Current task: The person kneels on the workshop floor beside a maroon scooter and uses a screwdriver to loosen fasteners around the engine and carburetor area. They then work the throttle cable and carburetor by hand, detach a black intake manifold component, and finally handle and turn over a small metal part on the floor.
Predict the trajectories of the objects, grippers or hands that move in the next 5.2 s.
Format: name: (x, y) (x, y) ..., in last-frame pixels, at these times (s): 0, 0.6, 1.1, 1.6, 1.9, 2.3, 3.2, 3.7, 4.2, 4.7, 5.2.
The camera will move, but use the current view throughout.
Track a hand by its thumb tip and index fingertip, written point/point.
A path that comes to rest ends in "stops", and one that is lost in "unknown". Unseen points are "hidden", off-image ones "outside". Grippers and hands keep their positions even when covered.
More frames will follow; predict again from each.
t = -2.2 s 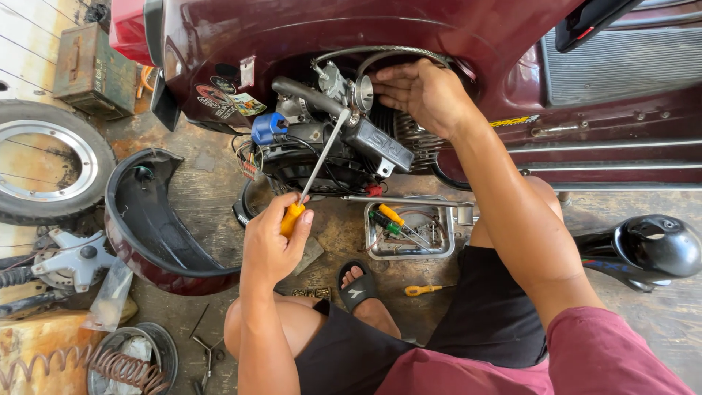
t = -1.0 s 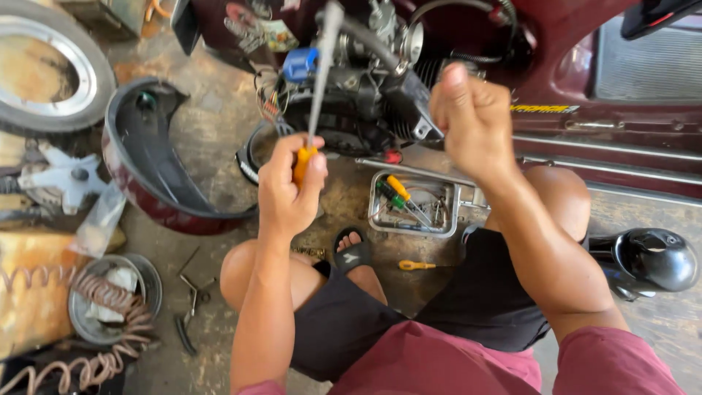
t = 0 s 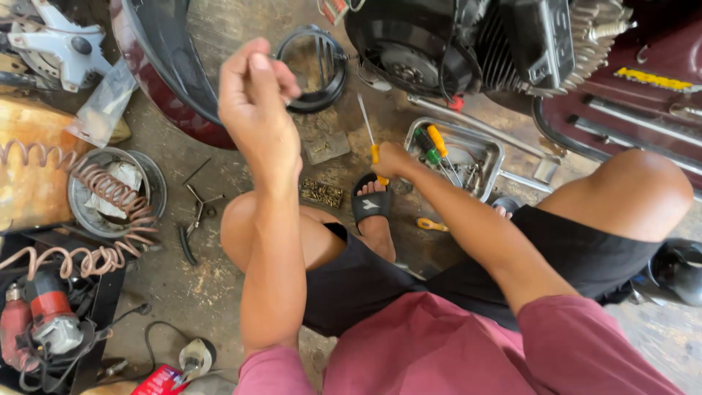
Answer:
long yellow-handled screwdriver: (373, 143) (366, 131) (358, 141) stops
left hand: (266, 61)/(267, 43) (243, 55)/(302, 49) (270, 43)/(337, 36) (288, 54)/(350, 51) (283, 52)/(353, 51) (283, 47)/(355, 49) (293, 49)/(361, 51) (287, 48)/(355, 50) (280, 45)/(353, 48) (288, 54)/(361, 55) (289, 59)/(359, 58)
right hand: (379, 168)/(387, 169) (361, 143)/(373, 149) (581, 96)/(514, 116) outside outside outside outside outside outside outside (487, 26)/outside

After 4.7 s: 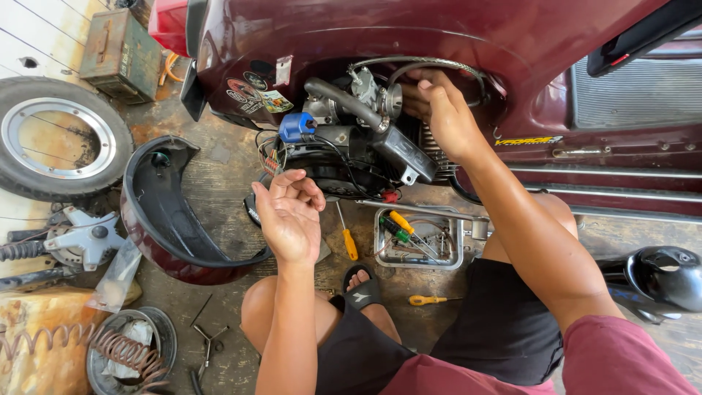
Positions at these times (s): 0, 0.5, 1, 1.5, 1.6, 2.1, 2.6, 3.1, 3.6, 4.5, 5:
left hand: (251, 187)/(300, 175) (252, 190)/(298, 178) (257, 193)/(309, 185) (260, 202)/(297, 194) (266, 202)/(301, 194) (289, 198)/(312, 192) (283, 198)/(300, 189) (310, 207)/(315, 194) (325, 203)/(323, 187) (284, 155)/(271, 129) (341, 120)/(326, 92)
right hand: (429, 87)/(408, 74) (391, 133)/(406, 91) (388, 136)/(407, 100) (380, 126)/(399, 90) (380, 126)/(399, 86) (384, 130)/(408, 99) (382, 128)/(421, 98) (381, 136)/(397, 90) (378, 138)/(403, 85) (377, 135)/(398, 89) (405, 126)/(407, 84)

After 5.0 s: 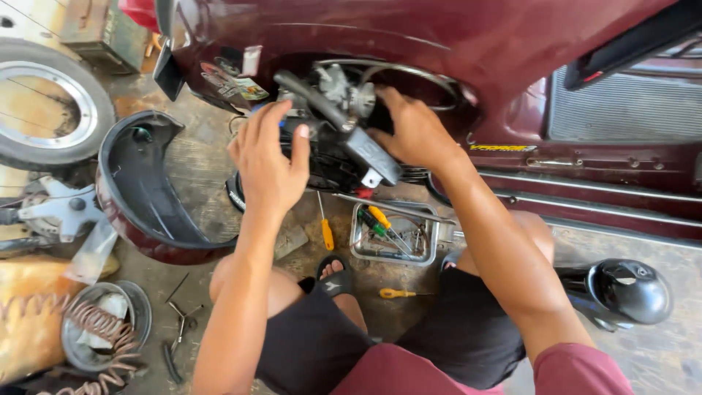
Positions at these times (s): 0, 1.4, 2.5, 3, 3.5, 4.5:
braided metal throttle cable: (393, 66) (382, 88) (368, 110) (363, 124) (361, 125) (353, 127)
left hand: (306, 130)/(291, 102) (286, 74)/(297, 68) (284, 91)/(279, 87) (262, 94)/(267, 89) (254, 93)/(259, 86) (268, 99)/(269, 90)
right hand: (375, 137)/(379, 95) (381, 120)/(367, 103) (372, 132)/(347, 109) (367, 138)/(342, 109) stops

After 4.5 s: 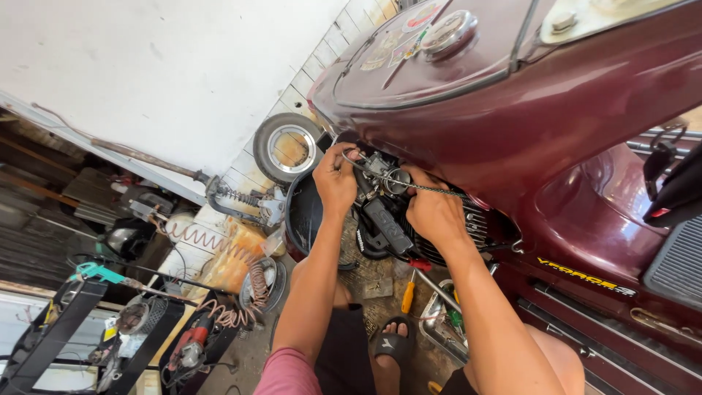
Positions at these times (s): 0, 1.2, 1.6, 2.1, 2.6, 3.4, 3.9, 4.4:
braided metal throttle cable: (404, 183) (410, 159) (427, 165) (436, 151) (443, 141) stops
left hand: (354, 151)/(355, 146) (361, 148)/(361, 145) (355, 152)/(356, 147) (350, 154)/(354, 145) (392, 138)/(391, 132) (389, 140)/(388, 137) stops
right hand: (420, 198)/(405, 170) (420, 200)/(412, 173) (423, 195)/(419, 181) (439, 191)/(438, 182) stops

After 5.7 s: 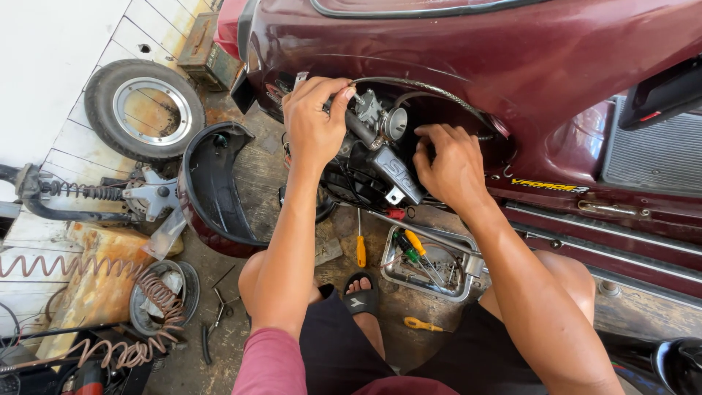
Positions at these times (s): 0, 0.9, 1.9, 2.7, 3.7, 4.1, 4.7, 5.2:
braided metal throttle cable: (421, 84) (427, 99) (422, 95) hidden hidden hidden hidden (457, 61)
left hand: (353, 88)/(354, 86) (349, 93)/(354, 88) (352, 96)/(349, 88) (371, 184)/(381, 186) (358, 198)/(366, 188) (360, 200)/(369, 192) (351, 194)/(358, 186) (389, 91)/(382, 77)
right hand: (421, 146)/(418, 135) (422, 147)/(417, 134) (423, 148)/(422, 133) (407, 192)/(391, 185) (413, 184)/(394, 181) (407, 188)/(389, 185) (424, 169)/(411, 161) (432, 109)/(433, 84)

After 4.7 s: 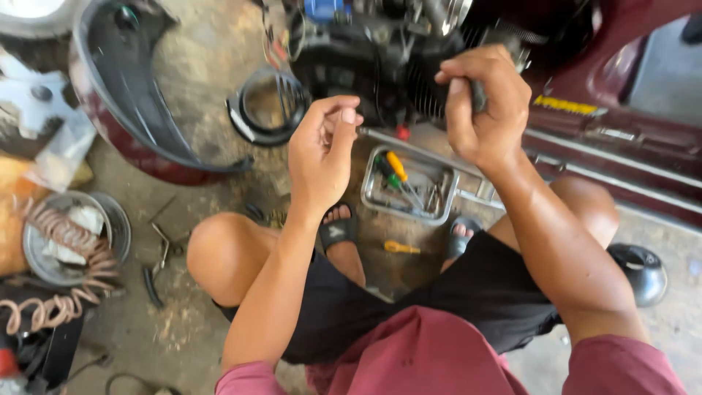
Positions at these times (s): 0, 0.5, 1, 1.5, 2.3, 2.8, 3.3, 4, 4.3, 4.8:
left hand: (352, 118)/(356, 105) outside outside outside outside outside outside outside outside outside
right hand: (459, 82)/(448, 70) outside (458, 10)/outside (459, 14)/outside (439, 20)/outside (440, 20)/outside (439, 21)/outside (437, 21)/outside (440, 18)/outside (510, 5)/outside

